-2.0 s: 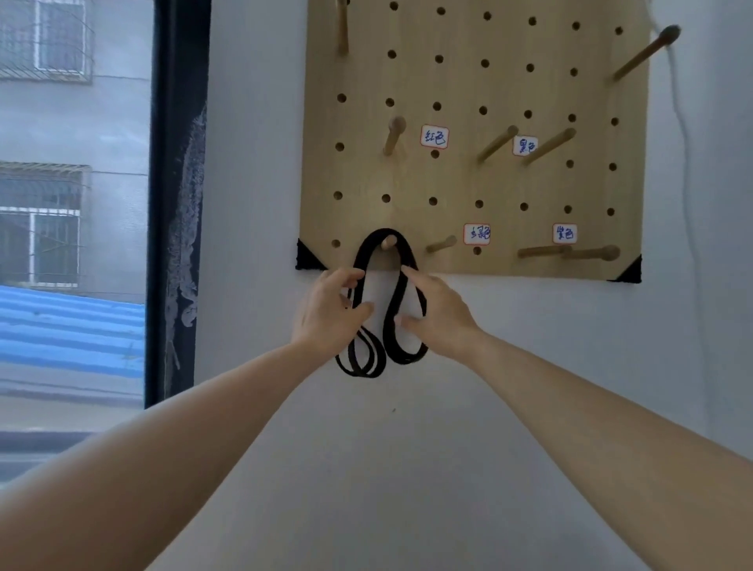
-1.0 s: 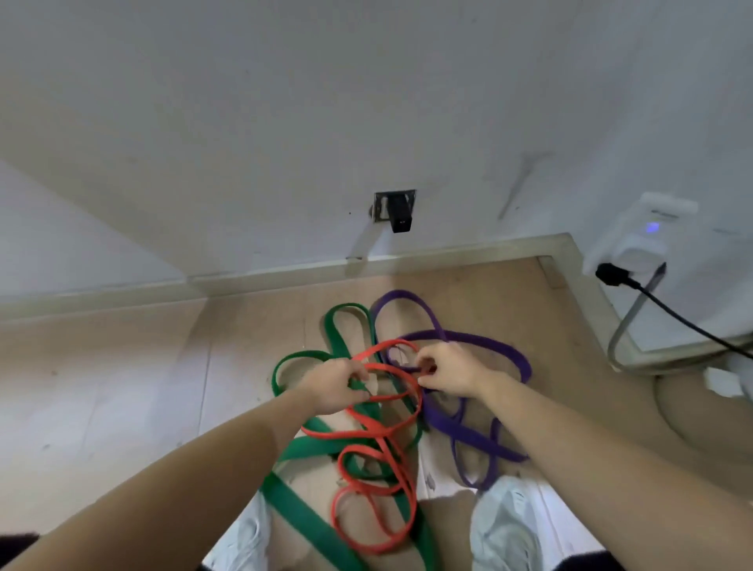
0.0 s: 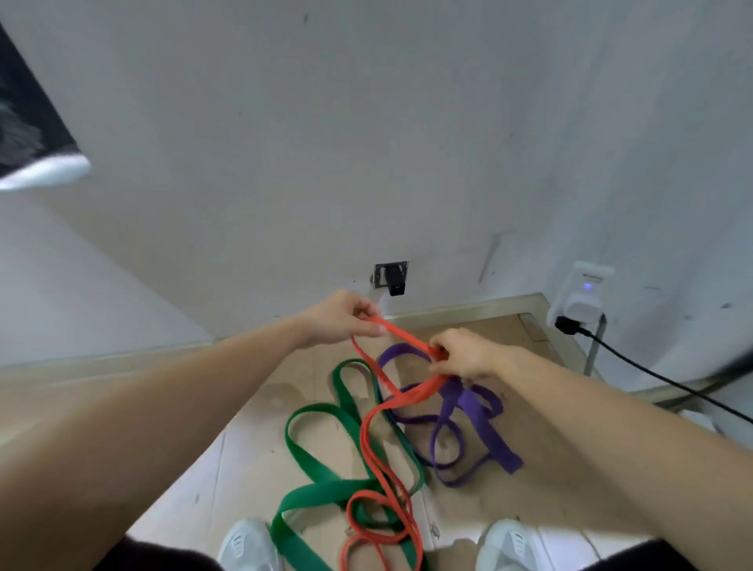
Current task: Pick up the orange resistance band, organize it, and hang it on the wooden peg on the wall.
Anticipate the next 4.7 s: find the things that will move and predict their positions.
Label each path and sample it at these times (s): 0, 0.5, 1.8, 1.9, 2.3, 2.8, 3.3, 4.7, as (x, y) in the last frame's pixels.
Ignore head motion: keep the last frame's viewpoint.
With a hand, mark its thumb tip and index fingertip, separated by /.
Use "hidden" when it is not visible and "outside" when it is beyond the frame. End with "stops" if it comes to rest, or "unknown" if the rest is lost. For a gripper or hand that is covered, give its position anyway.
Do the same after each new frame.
orange resistance band: (379, 441) (415, 414) (371, 379) (371, 371) (415, 399) (430, 366) (431, 331) (385, 350)
purple resistance band: (453, 406) (450, 430) stops
left hand: (383, 334)/(380, 331) (350, 149)/(353, 158) (274, 243)/(266, 255) (286, 289)/(274, 299) (370, 284)/(374, 272) (460, 290)/(442, 261) (426, 288)/(420, 298) (398, 269)/(403, 259)
right hand: (431, 367)/(441, 363) (480, 235)/(479, 235) (449, 230)/(445, 225) (462, 207)/(454, 205) (444, 210)/(439, 222) (453, 146)/(441, 156) (534, 139)/(525, 142) (411, 230)/(410, 234)

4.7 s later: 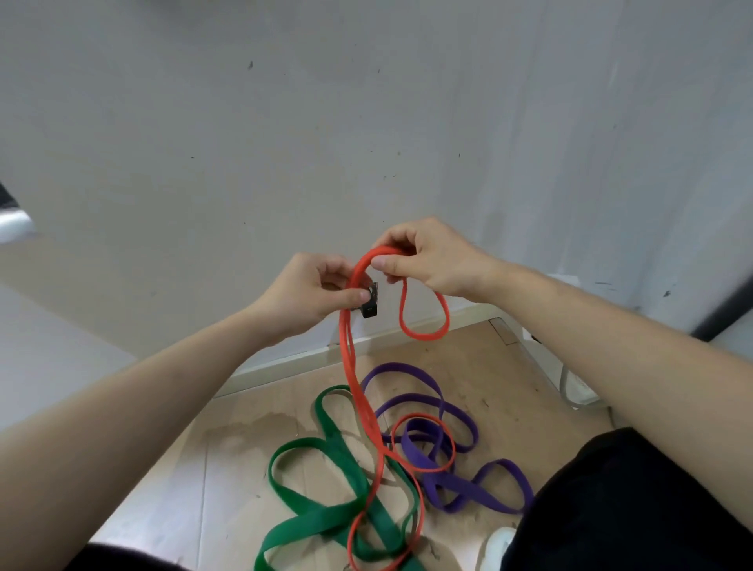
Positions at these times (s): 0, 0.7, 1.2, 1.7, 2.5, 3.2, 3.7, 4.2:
orange resistance band: (358, 389) (355, 360) (359, 390) (352, 343) (355, 353) (354, 325) (361, 355) (369, 327)
left hand: (366, 297)/(370, 287) (350, 288)/(357, 291) (368, 291)/(370, 297) (356, 272)/(365, 277) (368, 268)/(369, 262) (361, 259)/(359, 252) (375, 266)/(372, 256) (355, 257)/(364, 255)
right hand: (374, 259)/(373, 263) (438, 254)/(432, 241) (379, 277)/(376, 278) (417, 206)/(412, 214) (384, 230)/(383, 227) (429, 182)/(427, 184) (384, 254)/(381, 247) (426, 177)/(423, 173)

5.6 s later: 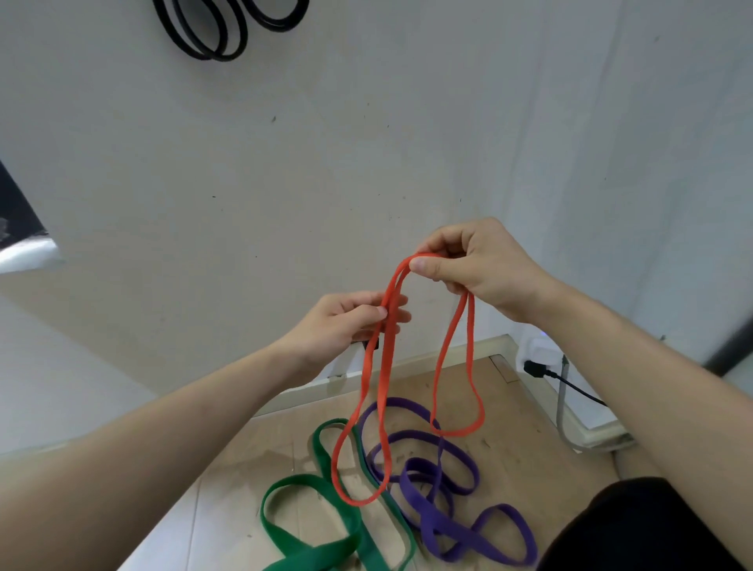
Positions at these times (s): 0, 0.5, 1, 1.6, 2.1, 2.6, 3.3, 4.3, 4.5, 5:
orange resistance band: (387, 347) (387, 360) (375, 393) (394, 317) (392, 370) (392, 352) (405, 347) (388, 371) stops
left hand: (381, 309)/(403, 305) (370, 299)/(371, 281) (382, 321)/(377, 298) (369, 301)/(366, 284) (382, 292)/(386, 281) (384, 303)/(389, 285) (368, 280)/(372, 255) (384, 308)/(389, 299) (387, 302)/(394, 291) (381, 297)/(391, 283)
right hand: (412, 263)/(413, 265) (436, 306)/(430, 302) (390, 287)/(388, 284) (467, 242)/(463, 247) (400, 314)/(391, 293) (422, 240)/(422, 230) (427, 329)/(414, 327) (413, 289)/(406, 280) (412, 276)/(405, 271) (420, 275)/(416, 271)

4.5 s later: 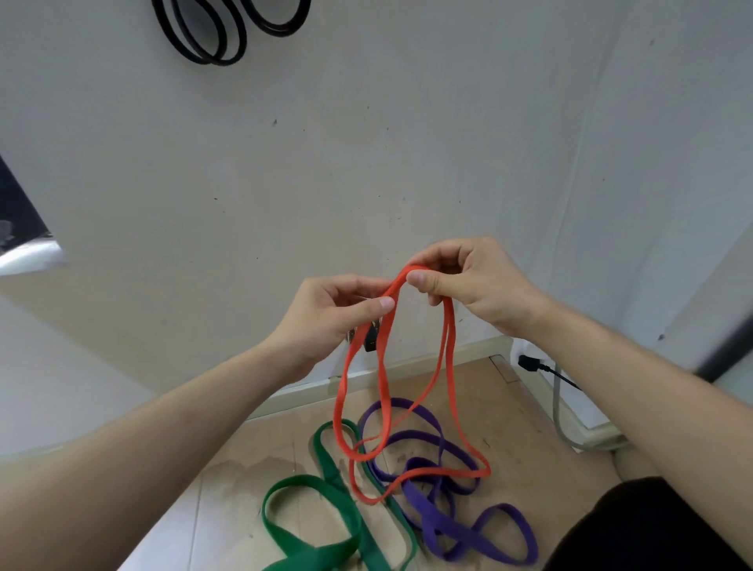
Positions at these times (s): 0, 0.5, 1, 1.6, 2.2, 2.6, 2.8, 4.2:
orange resistance band: (388, 367) (386, 369) (388, 379) (380, 382) (426, 381) (418, 375) (419, 378) (392, 398)
left hand: (387, 302)/(394, 291) (381, 297)/(391, 283) (380, 302)/(377, 297) (367, 335)/(367, 319) (403, 368)/(395, 356) (387, 347)/(388, 345) (364, 321)/(372, 315) (395, 307)/(397, 313)
right hand: (412, 276)/(405, 271) (420, 275)/(416, 272) (413, 307)/(405, 289) (408, 287)/(405, 283) (434, 275)/(433, 274) (439, 273)/(437, 272) (446, 283)/(445, 283) (411, 322)/(404, 311)

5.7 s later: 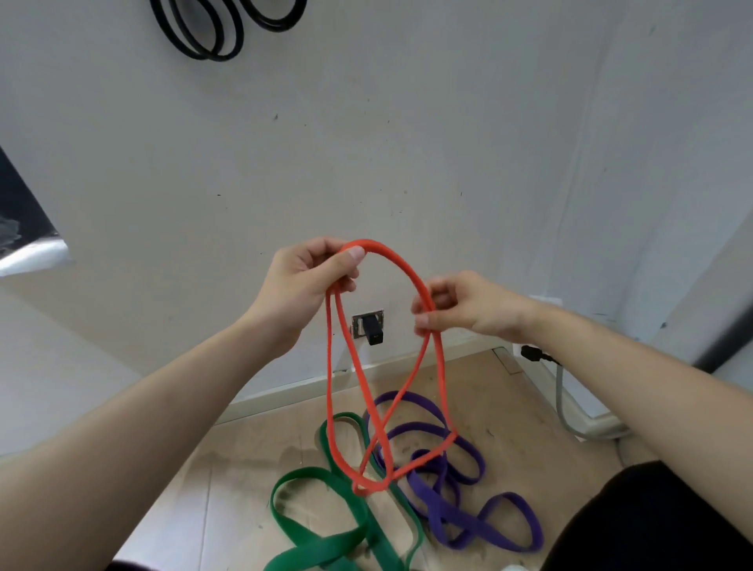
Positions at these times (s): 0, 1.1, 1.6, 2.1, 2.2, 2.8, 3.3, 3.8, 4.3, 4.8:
orange resistance band: (376, 371) (384, 373) (371, 341) (402, 307) (410, 319) (391, 351) (375, 321) (390, 283) (338, 141) (302, 4)
left hand: (356, 254)/(360, 261) (366, 243)/(369, 241) (283, 230)/(289, 231) (283, 331)/(288, 323) (300, 337)/(305, 320) (409, 333)/(401, 328) (364, 289)/(364, 288) (353, 211)/(359, 211) outside outside
right hand: (420, 323)/(416, 316) (345, 360)/(343, 352) (371, 379)/(373, 374) (426, 311)/(422, 302) (427, 308)/(423, 295) (406, 331)/(408, 305) (402, 319)/(397, 305) (398, 192)/(396, 180) outside outside

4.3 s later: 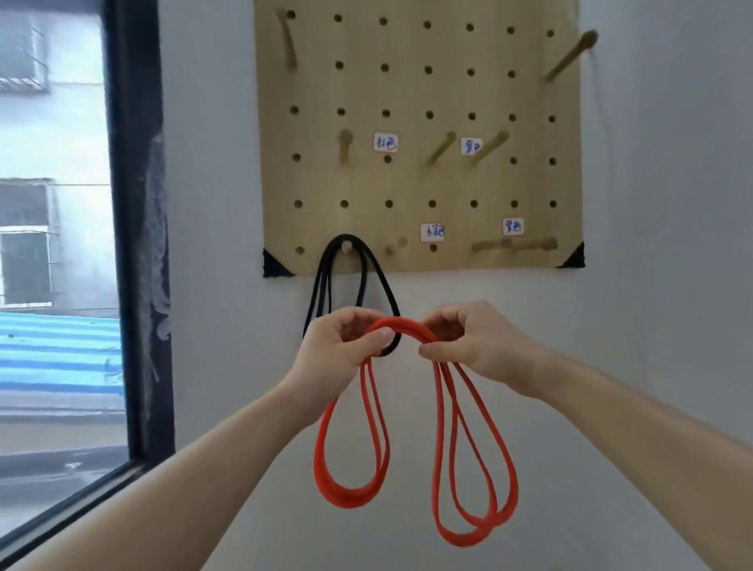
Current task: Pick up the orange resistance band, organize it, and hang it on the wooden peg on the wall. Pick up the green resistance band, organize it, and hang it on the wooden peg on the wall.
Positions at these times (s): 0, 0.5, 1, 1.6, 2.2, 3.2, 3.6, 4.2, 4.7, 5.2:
orange resistance band: (412, 406) (389, 311) (393, 300) (404, 345) stops
left hand: (388, 330)/(389, 322) (380, 221)/(378, 213) (381, 229)/(373, 214) (382, 272)/(389, 263) outside outside outside (366, 550)/(371, 532) (315, 522)/(314, 511) outside
right hand: (417, 347)/(411, 335) (400, 224)/(399, 211) (410, 219)/(412, 212) (430, 283)/(425, 282) outside outside outside outside outside outside

